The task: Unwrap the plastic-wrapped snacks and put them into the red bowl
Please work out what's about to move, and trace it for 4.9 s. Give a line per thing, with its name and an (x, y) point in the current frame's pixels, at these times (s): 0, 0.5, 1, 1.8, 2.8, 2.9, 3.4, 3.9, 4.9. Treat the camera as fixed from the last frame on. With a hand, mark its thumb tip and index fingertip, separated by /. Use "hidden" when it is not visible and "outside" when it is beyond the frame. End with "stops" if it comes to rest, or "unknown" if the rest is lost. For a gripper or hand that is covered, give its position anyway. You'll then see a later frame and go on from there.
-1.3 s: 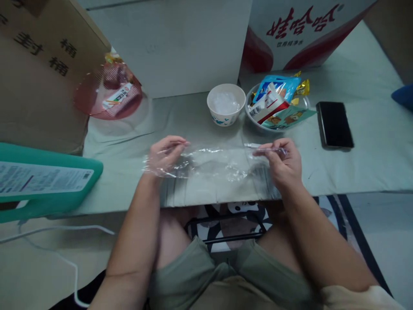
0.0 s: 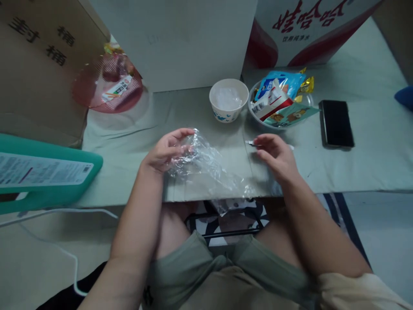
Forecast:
clear plastic wrap sheet: (210, 168) (226, 140) (221, 159) (225, 146) (230, 138) (232, 135) (245, 137) (253, 148) (232, 89)
left hand: (188, 152)/(194, 134) (199, 128)/(218, 140) (205, 139)/(208, 150) (218, 143)/(214, 141) (233, 140)/(218, 132) (234, 138)/(216, 125) (257, 137)/(244, 128) (252, 129)/(246, 140) (235, 94)/(220, 81)
right hand: (253, 151)/(255, 140) (230, 151)/(231, 151) (246, 154)/(241, 158) (230, 143)/(237, 146) (245, 147)/(247, 147) (247, 143)/(250, 144) (251, 145)/(254, 140) (269, 140)/(263, 142) (281, 116)/(283, 113)

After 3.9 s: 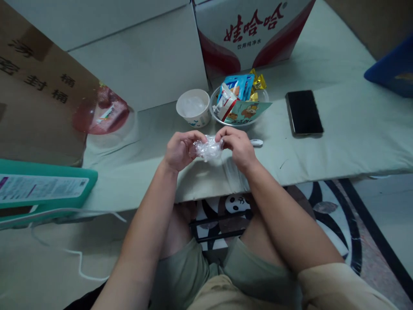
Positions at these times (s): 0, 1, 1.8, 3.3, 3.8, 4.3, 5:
clear plastic wrap sheet: (208, 149) (197, 99) (332, 27) hidden hidden hidden hidden
white paper cup holding used wrap: (194, 108) (196, 104) (326, 37) hidden hidden hidden hidden
clear bowl of snack packets: (239, 100) (238, 100) (388, 62) (329, 17) stops
red translucent bowl: (101, 115) (101, 115) (101, 115) (101, 115) (101, 115) (101, 115) (161, 129)
white snack packet: (107, 115) (107, 115) (107, 115) (107, 115) (107, 115) (107, 115) (165, 133)
left hand: (200, 133)/(203, 143) (199, 103)/(186, 93) (313, 34)/(306, 31) unknown
right hand: (222, 139)/(216, 142) (243, 116)/(247, 112) (379, 96)/(383, 87) (219, 154)/(219, 154) (158, 157)/(161, 157) (112, 140)/(102, 136) (169, 150)/(173, 150)

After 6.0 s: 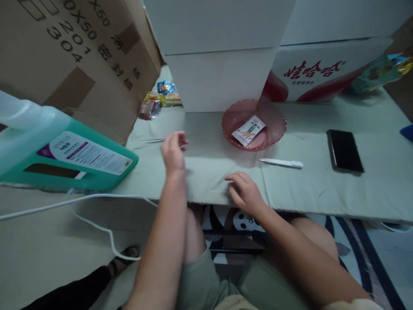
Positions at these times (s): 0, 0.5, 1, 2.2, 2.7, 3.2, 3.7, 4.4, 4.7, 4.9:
green-edged cracker packs: (172, 100) (172, 100) (172, 100) (172, 100) (172, 128) (201, 137) (208, 142) (208, 142) (215, 142) (220, 141)
blue wrapped snack pack: (166, 87) (166, 87) (166, 87) (163, 94) (157, 121) (194, 137) (203, 133) stops
yellow wrapped snack pack: (155, 96) (155, 96) (155, 96) (155, 96) (155, 96) (175, 149) (188, 141) stops
brown wrapped snack pack: (150, 109) (150, 109) (150, 109) (150, 109) (150, 109) (145, 156) (170, 145) (179, 149) (173, 153) (173, 153)
clear plastic wrap sheet: (172, 100) (172, 100) (172, 100) (172, 100) (172, 128) (201, 137) (208, 142) (208, 142) (215, 142) (220, 141)
left hand: (187, 133)/(192, 130) (180, 141)/(183, 151) (192, 148)/(192, 151) (153, 129)/(146, 143) (138, 133)/(143, 140) (160, 138)/(161, 135) (160, 134)/(163, 132) (184, 149)/(177, 138) (209, 152)/(209, 141) (218, 154)/(217, 140)
right hand: (230, 185)/(223, 182) (189, 150)/(184, 146) (140, 102)/(152, 92) (160, 105)/(156, 90) (150, 122)/(153, 117) (185, 149)/(184, 136) (219, 167)/(211, 157) (231, 163)/(228, 151) (241, 158)/(244, 141) (255, 161)/(259, 144)

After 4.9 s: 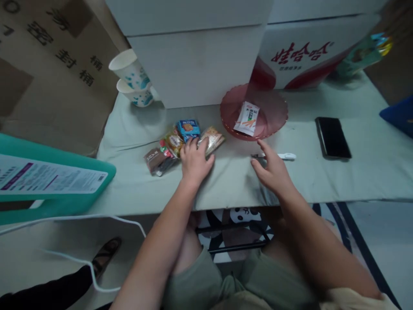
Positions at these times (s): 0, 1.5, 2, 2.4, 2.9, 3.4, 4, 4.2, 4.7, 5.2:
green-edged cracker packs: (212, 140) (215, 153) (224, 154) (226, 147) (236, 162) (238, 168) (244, 163) (244, 164) (243, 166) (240, 169)
white utility knife: (276, 157) (271, 160) (240, 160) (252, 168) (283, 160) (300, 164) stops
clear plastic wrap sheet: (212, 140) (215, 153) (224, 154) (225, 147) (235, 162) (238, 168) (242, 162) (243, 162) (248, 159) (234, 162)
left hand: (211, 155)/(208, 140) (208, 149)/(201, 142) (225, 161)/(213, 146) (224, 149)/(207, 138) (221, 152)/(215, 153) (227, 160)/(229, 161) (217, 166)/(218, 159) (221, 168)/(217, 169) (225, 166)/(221, 159) (212, 151)/(211, 154)
right hand: (252, 160)/(255, 141) (272, 162)/(269, 158) (240, 164)/(240, 173) (249, 170)/(254, 183) (276, 161)/(270, 153) (258, 169)/(248, 170) (264, 169)/(258, 158) (270, 159)/(266, 159) (255, 163)/(248, 155) (252, 197)/(245, 196)

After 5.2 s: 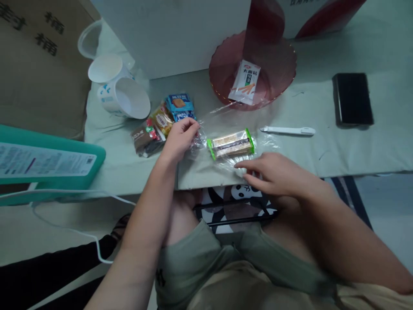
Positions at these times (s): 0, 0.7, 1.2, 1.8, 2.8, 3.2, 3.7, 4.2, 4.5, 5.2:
white snack packet: (245, 82) (245, 82) (245, 82) (245, 82) outside (163, 100) stops
green-edged cracker packs: (231, 145) (231, 145) (288, 122) (248, 87) stops
clear plastic wrap sheet: (226, 138) (216, 156) (225, 152) (226, 162) (215, 165) (206, 164) (238, 152) (224, 152) (229, 164) (216, 148)
left hand: (200, 125)/(198, 130) (198, 137)/(209, 135) (197, 136)/(198, 140) (200, 140)/(199, 145) (203, 140)/(191, 146) (199, 139)/(201, 147) (212, 136)/(211, 143) (202, 160)/(196, 149) (198, 173)/(191, 162) (177, 123)/(171, 118)
right hand: (244, 174)/(237, 173) (231, 158)/(220, 135) (272, 122)/(264, 121) (275, 86)/(271, 74) (200, 25)/outside (194, 156)/(193, 162) (189, 174)/(181, 165) (256, 144)/(273, 111) (248, 149)/(249, 129) (251, 152)/(257, 146)

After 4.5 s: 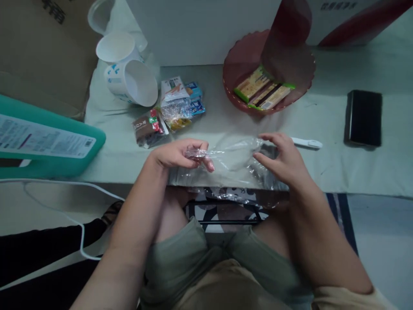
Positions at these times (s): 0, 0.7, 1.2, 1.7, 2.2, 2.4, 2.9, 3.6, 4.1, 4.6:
clear plastic wrap sheet: (234, 168) (223, 149) (236, 149) (241, 145) (241, 150) (238, 145) (215, 179) (239, 147) (240, 139) (242, 169)
left hand: (203, 173)/(196, 160) (187, 118)/(181, 112) (187, 126)/(185, 125) (189, 123)/(188, 125) (182, 116)/(188, 128) (198, 133)/(192, 124) (205, 156)/(209, 133) (237, 149)/(230, 146) (226, 154)/(215, 125) (221, 163)/(213, 162)
right hand: (254, 155)/(258, 135) (258, 158)/(264, 153) (289, 142)/(296, 144) (286, 145)/(297, 143) unknown

